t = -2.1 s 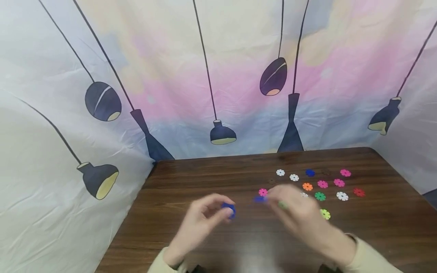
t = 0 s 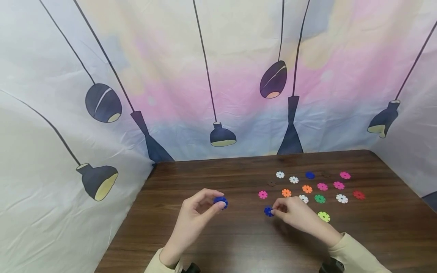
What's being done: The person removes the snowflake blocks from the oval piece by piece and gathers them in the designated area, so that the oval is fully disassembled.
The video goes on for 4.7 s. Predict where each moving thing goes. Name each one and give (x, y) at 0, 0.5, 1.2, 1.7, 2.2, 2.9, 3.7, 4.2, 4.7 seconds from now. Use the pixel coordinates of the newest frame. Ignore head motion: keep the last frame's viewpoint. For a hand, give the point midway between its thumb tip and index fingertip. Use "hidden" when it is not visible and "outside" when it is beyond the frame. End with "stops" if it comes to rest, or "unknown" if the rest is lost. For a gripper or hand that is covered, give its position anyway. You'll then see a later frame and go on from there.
blue snowflake block: (269, 212) (270, 215) (272, 220) stops
right hand: (267, 214) (267, 218) (270, 221) (273, 222) stops

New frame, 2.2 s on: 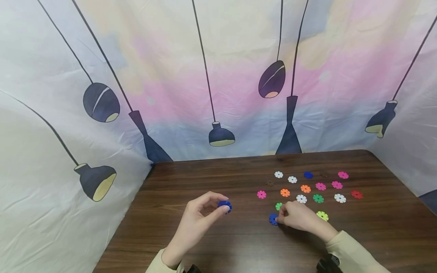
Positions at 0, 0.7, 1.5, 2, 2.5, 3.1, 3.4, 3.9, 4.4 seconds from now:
blue snowflake block: (225, 206) (226, 207) (227, 207) (227, 207) (227, 198) (234, 190) (241, 195) (249, 203) (252, 207)
left hand: (222, 206) (223, 207) (224, 206) (223, 205) (223, 196) (231, 190) (236, 194) (245, 202) (248, 207)

